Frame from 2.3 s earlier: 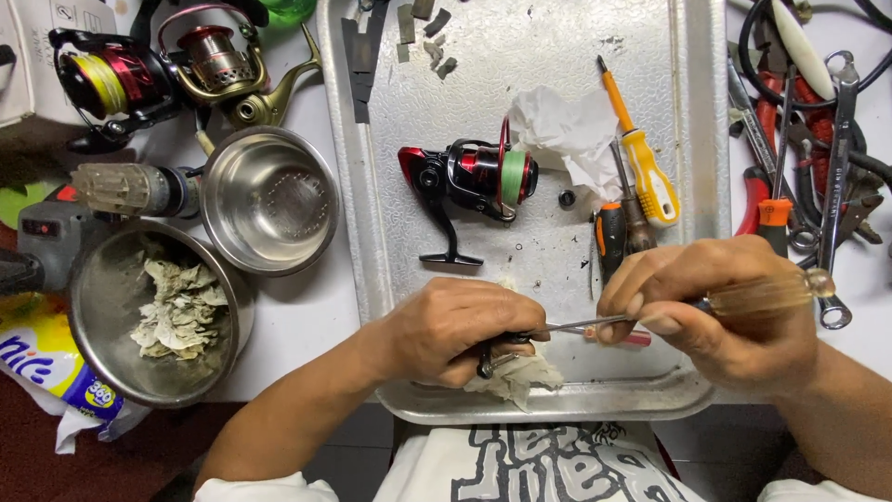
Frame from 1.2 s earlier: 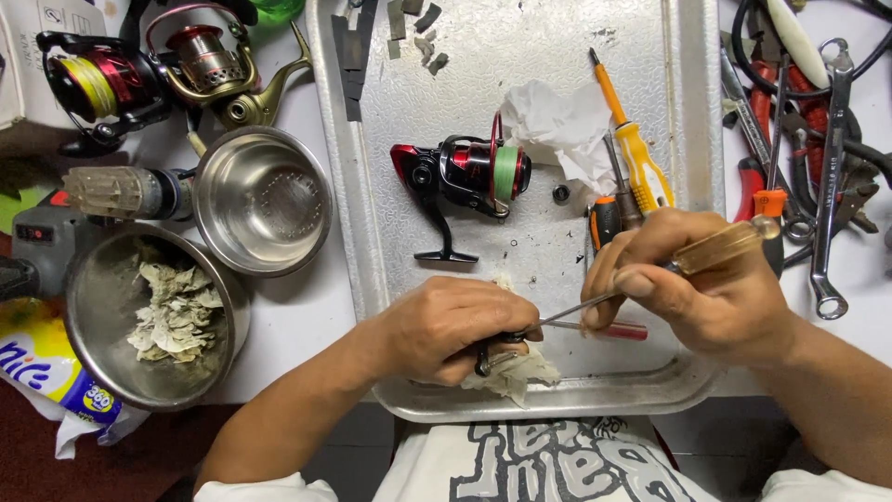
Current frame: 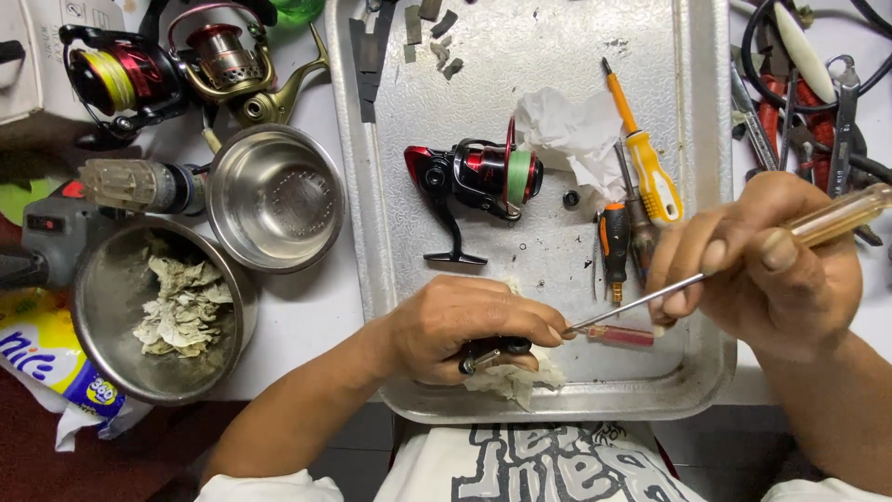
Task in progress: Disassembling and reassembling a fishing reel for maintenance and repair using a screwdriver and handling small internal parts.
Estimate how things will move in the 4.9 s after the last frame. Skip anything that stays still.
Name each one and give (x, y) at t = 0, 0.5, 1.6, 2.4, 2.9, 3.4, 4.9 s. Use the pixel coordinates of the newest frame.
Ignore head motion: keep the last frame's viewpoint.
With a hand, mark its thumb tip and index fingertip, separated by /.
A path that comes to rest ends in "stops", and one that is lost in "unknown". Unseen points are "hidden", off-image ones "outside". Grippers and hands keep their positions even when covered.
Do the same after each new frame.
screwdriver with clear amber handle: (746, 257) (731, 261) (704, 313) (701, 292) (620, 292) (599, 312) (597, 313)
black reel crank handle: (482, 351) (491, 328) (491, 329) (494, 299) (499, 310) (504, 326) (513, 327)
small white cylindrical knob sleeve: hidden (519, 324) (522, 329) hidden hidden hidden (567, 325)
left hand: (530, 371)/(555, 341) (529, 369)/(548, 317) (519, 388)/(539, 324) (538, 324)/(507, 289) (540, 337)/(532, 299) (545, 352)/(548, 313) (549, 349)/(540, 316)
right hand: (762, 244)/(719, 265) (730, 264)/(696, 268) (697, 326)/(667, 316) (691, 307)/(655, 276) (583, 309)/(572, 284) (560, 336)/(568, 306) (564, 340)/(572, 312)

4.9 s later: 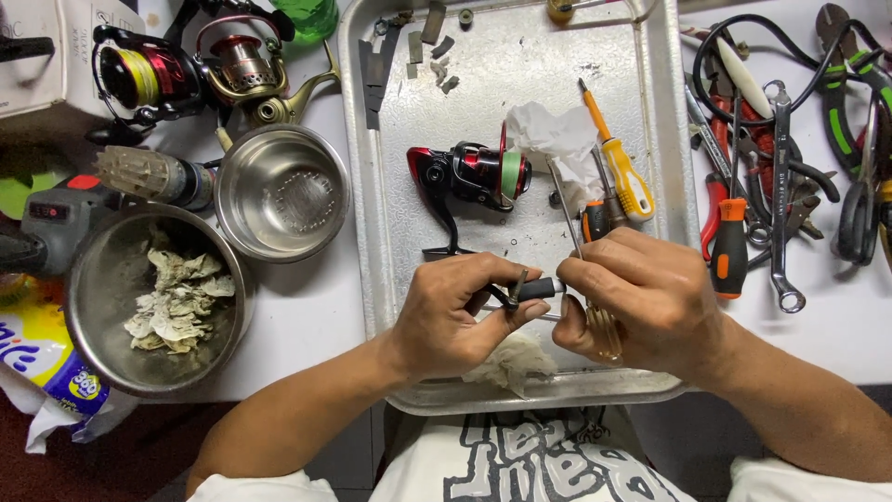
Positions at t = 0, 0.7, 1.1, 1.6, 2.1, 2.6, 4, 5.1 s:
screwdriver with clear amber handle: (585, 272) (640, 223) (635, 221) (633, 219) (594, 255) (573, 272) (719, 242) (633, 304)
black reel crank handle: (510, 293) (495, 265) (482, 285) (478, 303) (457, 297) stops
small white cylindrical knob sleeve: (559, 284) (595, 246) (588, 244) (589, 240) (560, 278) (548, 289) (403, 212) (474, 274)
left hand: (543, 311)/(535, 282) (504, 276)/(512, 245) (491, 305)/(478, 270) (465, 279)/(463, 288) (542, 313)/(546, 274) (550, 308)/(547, 276) (401, 213)/(385, 227) (469, 285)/(462, 267)
right hand: (557, 297)/(562, 275) (606, 259)/(602, 229) (598, 251)/(590, 225) (603, 241)/(592, 215) (570, 285)/(551, 251) (553, 292)/(539, 270) (694, 264)/(656, 221) (614, 319)/(595, 297)

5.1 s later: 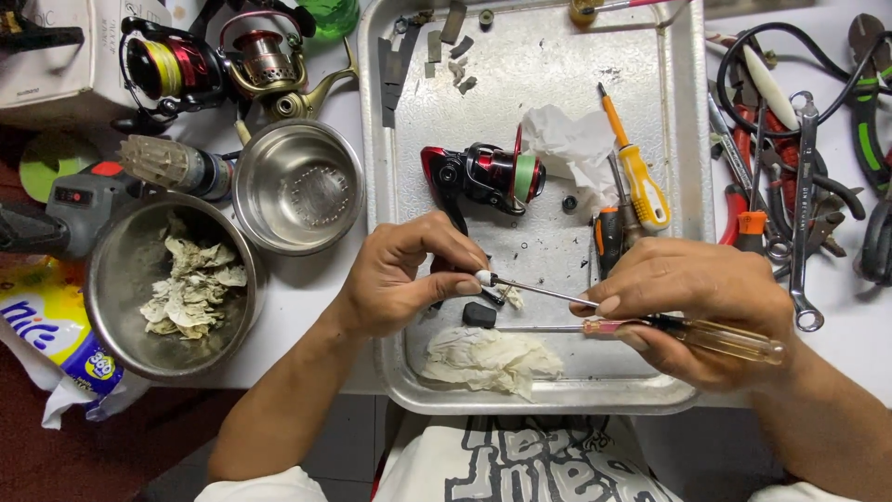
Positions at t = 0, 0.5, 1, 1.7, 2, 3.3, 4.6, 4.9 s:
screwdriver with clear amber handle: (644, 318) (641, 324) (623, 273) (697, 233) (732, 232) (688, 242) (646, 230) (639, 210)
small white cylindrical knob sleeve: (484, 278) (491, 287) (481, 293) (450, 220) (436, 91) (543, 155) (547, 133) (541, 125)
left hand: (478, 288)/(472, 271) (480, 288)/(486, 274) (464, 290)/(474, 281) (442, 227)/(442, 214) (442, 95)/(432, 84) (530, 147)/(554, 140) (540, 111)/(552, 125) (540, 98)/(541, 123)
right hand: (623, 332)/(605, 308) (601, 336)/(594, 317) (618, 293)/(593, 280) (707, 246)/(668, 232) (736, 243)/(700, 228) (684, 259)/(640, 231) (632, 233)/(603, 205) (622, 225)/(597, 194)

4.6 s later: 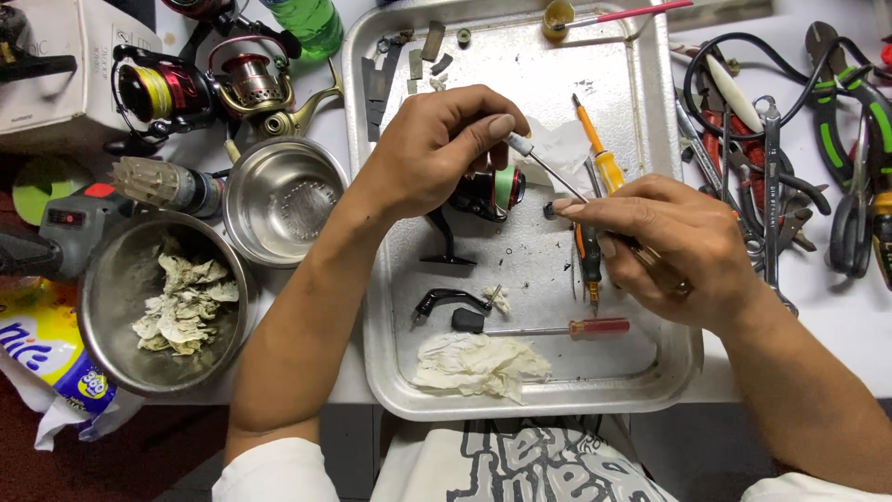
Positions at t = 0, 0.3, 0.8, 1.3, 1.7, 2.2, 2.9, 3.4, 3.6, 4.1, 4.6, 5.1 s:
screwdriver with clear amber handle: (616, 230) (609, 212) (646, 191) (651, 191) (648, 193) (668, 184) (584, 226) (544, 59) (525, 35) (521, 36) (517, 37) (513, 38)
small white cylindrical knob sleeve: (519, 142) (514, 135) (497, 115) (490, 116) (485, 118) (479, 119) (491, 110) (500, 103) (496, 91) (504, 78) hidden hidden
left hand: (511, 122)/(524, 135) (511, 110)/(515, 133) (492, 89)/(495, 104) (470, 84)/(461, 83) (467, 126)/(463, 115) (477, 128)/(487, 110) (495, 136)/(504, 135) (510, 117)/(501, 98) (510, 104)/(504, 82) (524, 99)/(515, 75) (525, 85)/(499, 89) (525, 100)/(525, 70)
right hand: (604, 234)/(575, 208) (595, 227)/(570, 198) (640, 204)/(604, 185) (638, 193)/(608, 183) (631, 201)/(607, 187) (651, 193)/(631, 165) (554, 221)/(541, 209) (499, 30)/(529, 103) (479, 15)/(522, 85) unknown

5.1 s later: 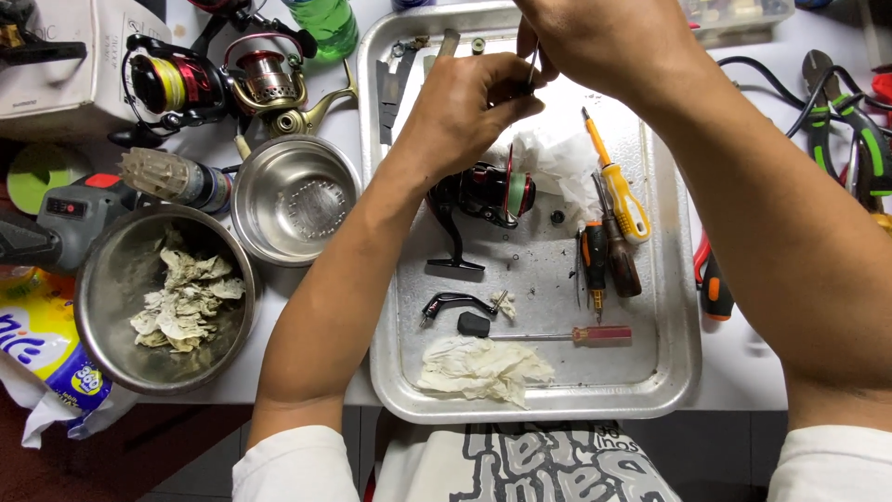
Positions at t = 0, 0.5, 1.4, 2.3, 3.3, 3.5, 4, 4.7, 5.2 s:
screwdriver with clear amber handle: (537, 49) (537, 47) (536, 46) (540, 40) (548, 29) (537, 38) (537, 44) (758, 173) (681, 296)
small white cylindrical knob sleeve: hidden hidden hidden hidden hidden hidden hidden (523, 99) (520, 167)
left hand: (544, 109)/(545, 80) (543, 100)/(539, 80) (539, 111)/(536, 91) (542, 103)/(532, 86) (548, 112)/(544, 86) (542, 113)/(537, 93) (544, 115)/(539, 98) (517, 60)/(532, 88) (514, 129)/(529, 159)
right hand: outside/(537, 69) (550, 35)/(526, 58) outside/(543, 65) (548, 4)/(537, 47) outside/(543, 37) outside/(533, 49) outside/(536, 58) (726, 133)/(700, 106) (665, 281)/(629, 262)

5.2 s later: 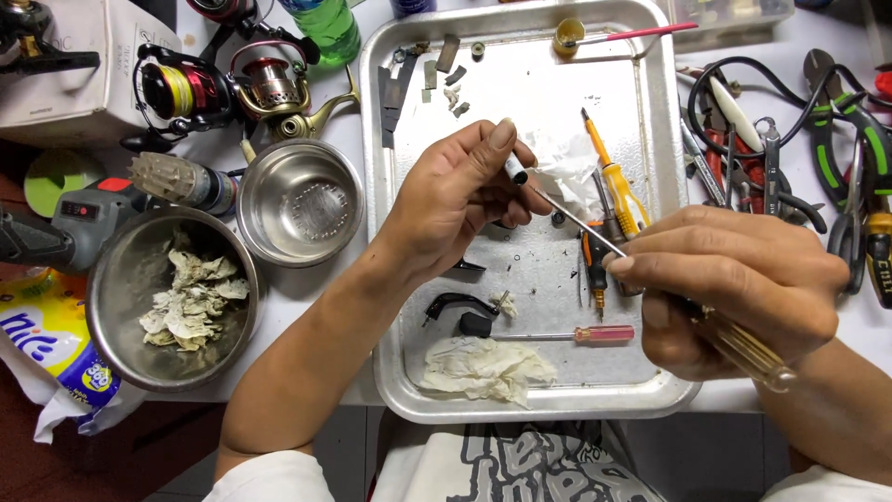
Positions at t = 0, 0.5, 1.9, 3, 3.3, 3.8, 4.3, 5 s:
screwdriver with clear amber handle: (669, 293) (669, 290) (682, 277) (730, 259) (730, 268) (730, 271) (720, 273) (724, 253)
small white cylindrical knob sleeve: (514, 169) (529, 171) (535, 160) (538, 160) (541, 176) (544, 181) (538, 181) (530, 171)
left hand: (507, 131)/(524, 161) (522, 133)/(534, 164) (522, 129)/(532, 141) (521, 142)/(548, 155) (525, 157)/(550, 168) (531, 164)/(552, 172) (524, 159)/(546, 171) (514, 154)/(535, 162)
right hand: (653, 279)/(619, 261) (645, 279)/(615, 252) (661, 253)/(626, 253) (727, 235)/(679, 240) (717, 260)/(662, 248) (709, 250)/(662, 249) (703, 236)/(648, 253) (717, 238)/(664, 225)

